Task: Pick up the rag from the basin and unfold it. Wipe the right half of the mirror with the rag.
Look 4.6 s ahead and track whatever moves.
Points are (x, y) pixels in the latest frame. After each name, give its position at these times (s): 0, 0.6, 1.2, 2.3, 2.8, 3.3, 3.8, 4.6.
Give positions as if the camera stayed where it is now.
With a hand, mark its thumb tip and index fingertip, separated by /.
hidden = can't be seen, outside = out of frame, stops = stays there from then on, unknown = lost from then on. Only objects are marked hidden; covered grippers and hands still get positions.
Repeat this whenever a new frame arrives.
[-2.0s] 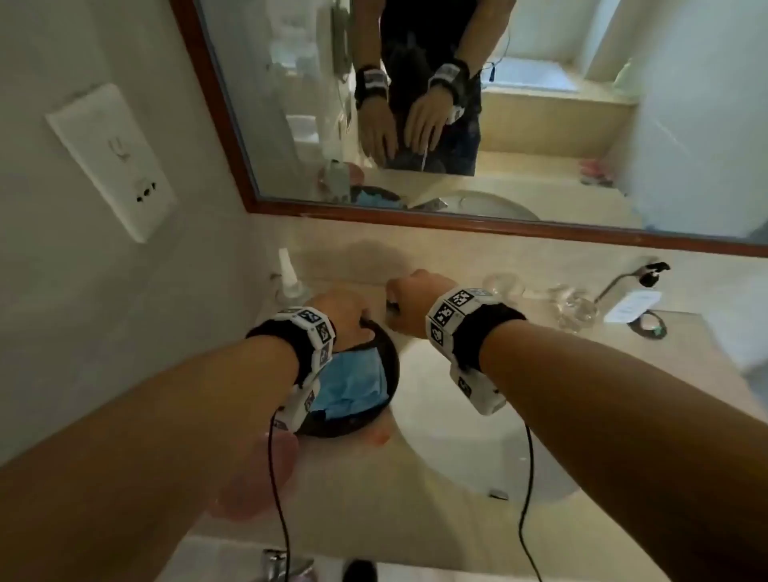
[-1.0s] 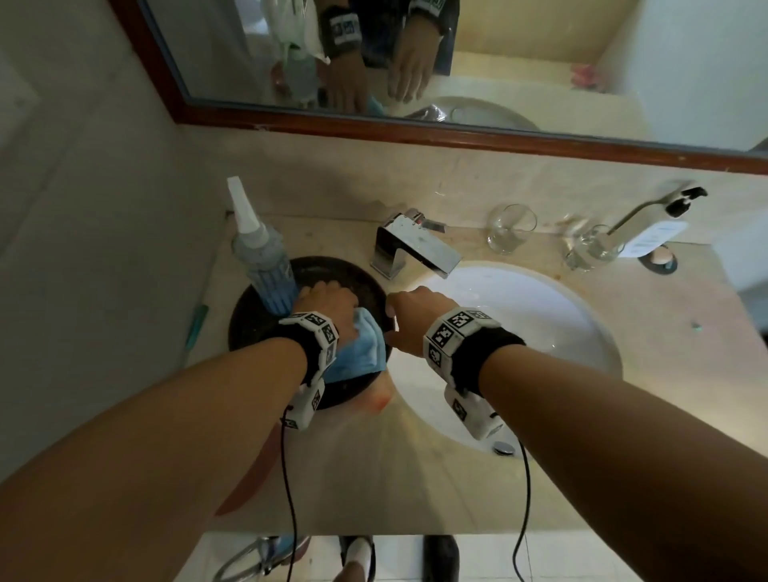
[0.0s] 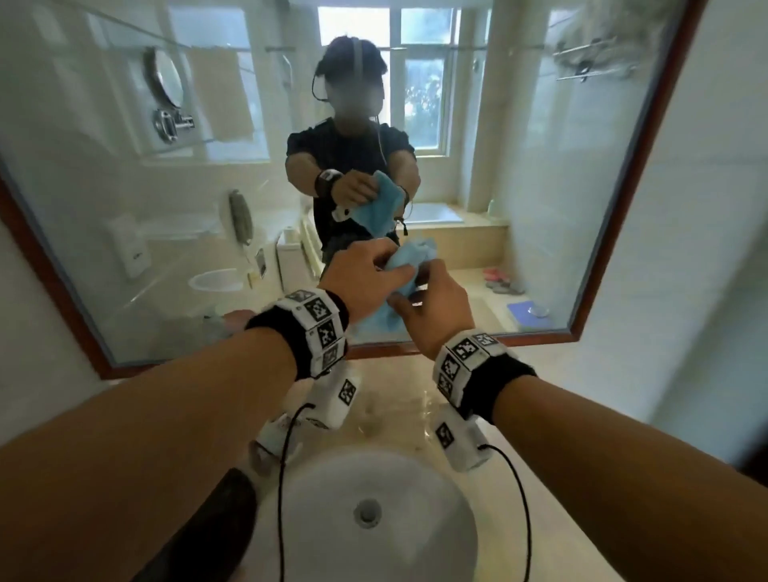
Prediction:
light blue rag: (402, 278) (672, 137) (675, 58) (653, 40) (646, 110) (651, 72) (658, 45) (636, 136)
left hand: (411, 268)/(400, 270) (623, 147)/(637, 147) (580, 71)/(599, 56) (568, 111)/(595, 23) (611, 101)/(598, 24) (579, 110)/(595, 27) (585, 110)/(594, 28) (626, 94)/(597, 25)
right hand: (391, 293)/(410, 278) (607, 169)/(646, 144) (660, 76)/(680, 59) (620, 59)/(644, 13) (604, 140)/(633, 103) (610, 101)/(641, 47) (630, 61)/(656, 18) (588, 161)/(618, 124)

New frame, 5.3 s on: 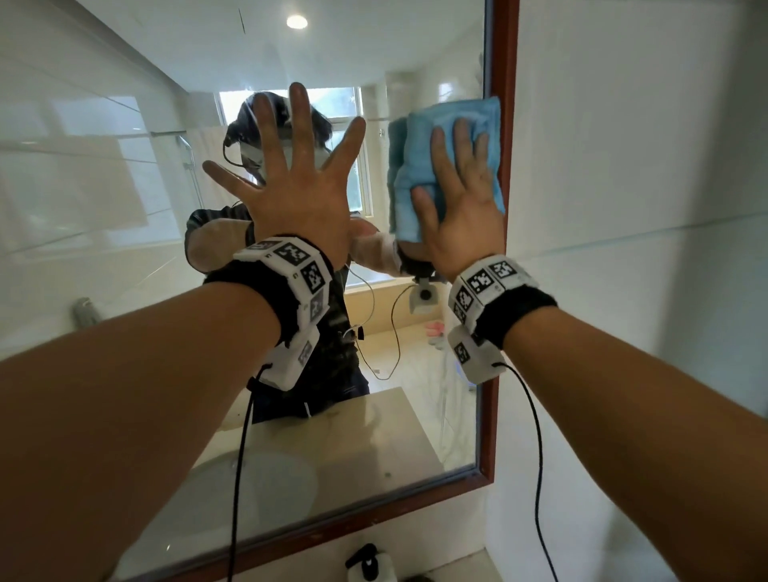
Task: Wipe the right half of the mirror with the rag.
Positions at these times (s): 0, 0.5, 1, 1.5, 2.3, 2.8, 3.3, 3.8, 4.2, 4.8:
light blue rag: (448, 166) (448, 331) (448, 223) (453, 308) (450, 395) (451, 292) (452, 422) (453, 442) (448, 335) (450, 325)
left hand: (379, 208)/(360, 111) (390, 225)/(362, 118) (386, 231)/(359, 124) (371, 317)/(355, 221) (374, 325)/(350, 237) (372, 335)/(353, 243) (371, 346)/(355, 255) (375, 350)/(358, 260) stops
right hand: (421, 185)/(443, 131) (431, 346)/(450, 303) (427, 238)/(448, 190) (437, 326)/(453, 283) (447, 395)/(439, 392) (449, 302)/(454, 293) (451, 441)/(459, 420) (457, 447)/(465, 435) (448, 336)/(457, 320) (447, 335)/(455, 325)

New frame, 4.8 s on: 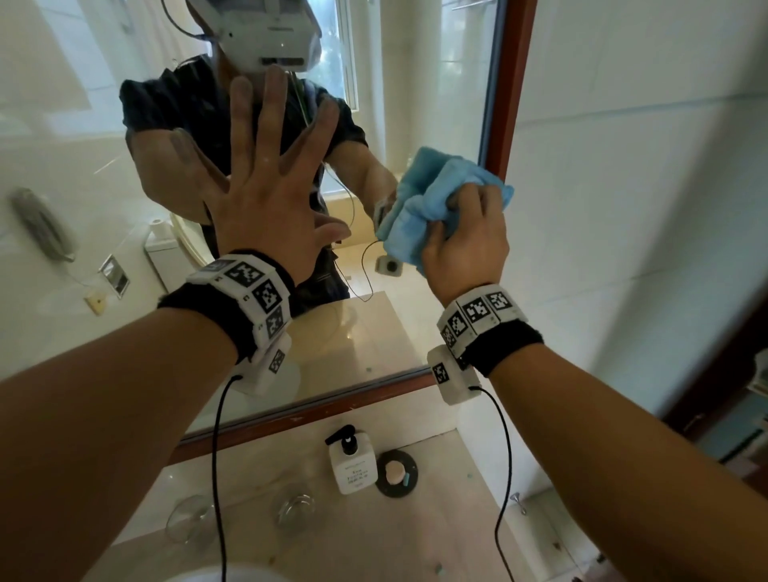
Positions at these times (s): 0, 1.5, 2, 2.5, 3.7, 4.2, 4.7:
light blue rag: (442, 204) (407, 68) (417, 188) (436, 317) (404, 212) (432, 331) (430, 350)
right hand: (438, 216)/(448, 204) (396, 68)/(399, 28) (410, 202)/(415, 190) (429, 336)/(438, 313) (398, 227)/(402, 214) (429, 348)/(440, 328) (427, 359)/(439, 345)

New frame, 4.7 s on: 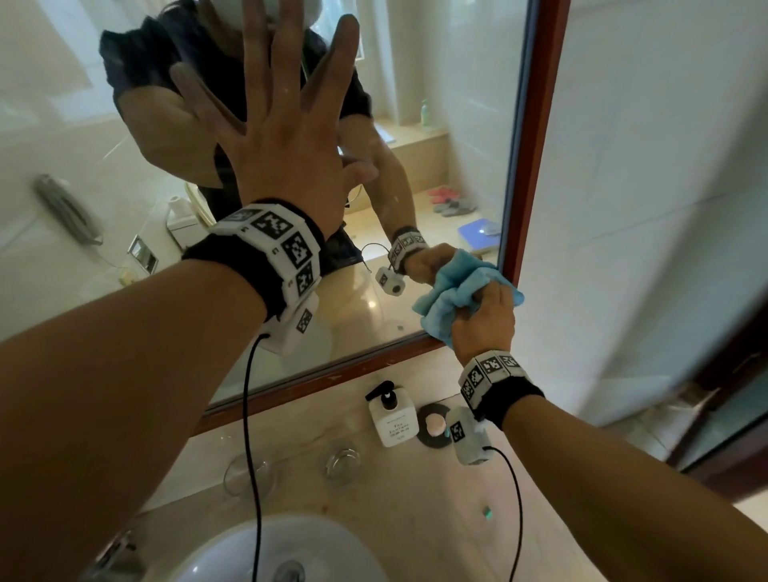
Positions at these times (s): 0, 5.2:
light blue rag: (464, 299) (316, 293)
left hand: (378, 170)/(344, 23) (266, 222)/(229, 100)
right hand: (462, 308)/(474, 292) (316, 294)/(316, 289)

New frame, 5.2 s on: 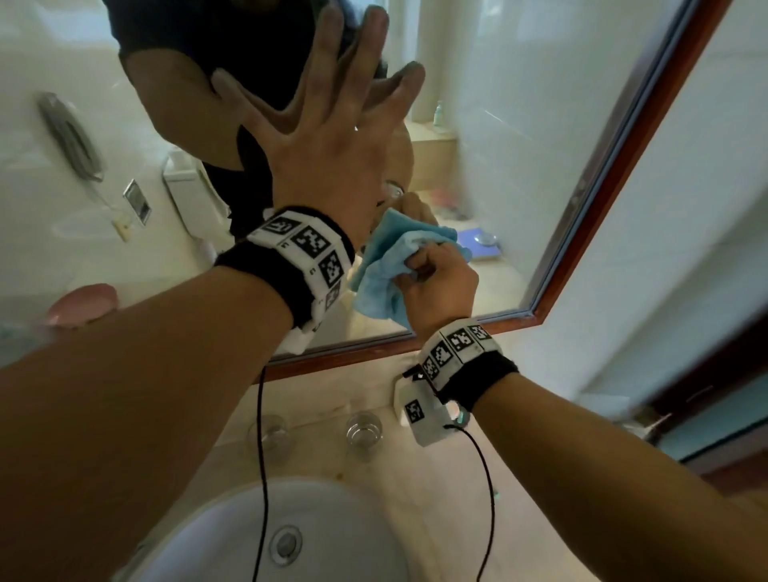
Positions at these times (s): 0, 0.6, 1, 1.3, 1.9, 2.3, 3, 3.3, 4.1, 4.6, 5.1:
light blue rag: (402, 266) (395, 265) (390, 317) (379, 312) (316, 243) (320, 319) (303, 302) (268, 253) (282, 337) (244, 292) (206, 263)
left hand: (392, 189)/(410, 66) (370, 192)/(405, 90) (303, 221)/(343, 129) (265, 252)/(299, 151) (196, 265)/(205, 156) (208, 271)/(183, 159) (209, 272)/(174, 162) (196, 271)/(157, 160) (182, 272)/(118, 162) (173, 278)/(120, 170) (135, 271)/(104, 182)
right hand: (401, 268)/(404, 263) (397, 266)/(396, 265) (386, 315)/(389, 316) (375, 313)/(376, 312) (313, 251)/(315, 251) (319, 319)/(319, 324) (298, 308)/(297, 310) (263, 260)/(264, 252) (273, 349)/(269, 353) (234, 302)/(231, 299) (194, 277)/(194, 276)

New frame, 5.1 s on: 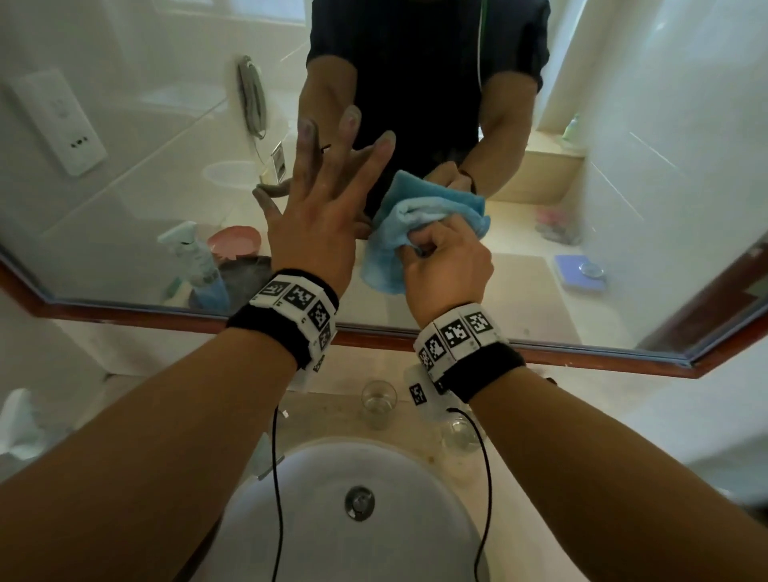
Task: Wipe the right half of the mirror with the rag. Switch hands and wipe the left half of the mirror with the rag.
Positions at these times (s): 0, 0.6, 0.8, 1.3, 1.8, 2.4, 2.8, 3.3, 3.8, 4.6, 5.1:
light blue rag: (420, 230) (381, 302) (380, 303) (380, 303) (385, 303) (391, 303) (385, 304) (380, 303) (357, 300) (300, 292) (326, 303)
left hand: (358, 223)/(377, 141) (343, 230)/(367, 146) (354, 228)/(368, 146) (350, 274)/(340, 280) (401, 295)/(376, 315) (397, 283)/(367, 297) (376, 293)/(350, 300) (388, 291)/(354, 308) (363, 286)/(333, 301) (331, 293)/(276, 279) (346, 314)/(315, 288)
right hand: (406, 240)/(406, 239) (363, 320)/(364, 312) (364, 325)/(366, 300) (380, 338)/(370, 299) (396, 326)/(385, 297) (420, 213)/(415, 157) (423, 226)/(408, 105) (403, 242)/(407, 104) (396, 232)/(411, 101) (411, 224)/(405, 103) (398, 242)/(404, 105)

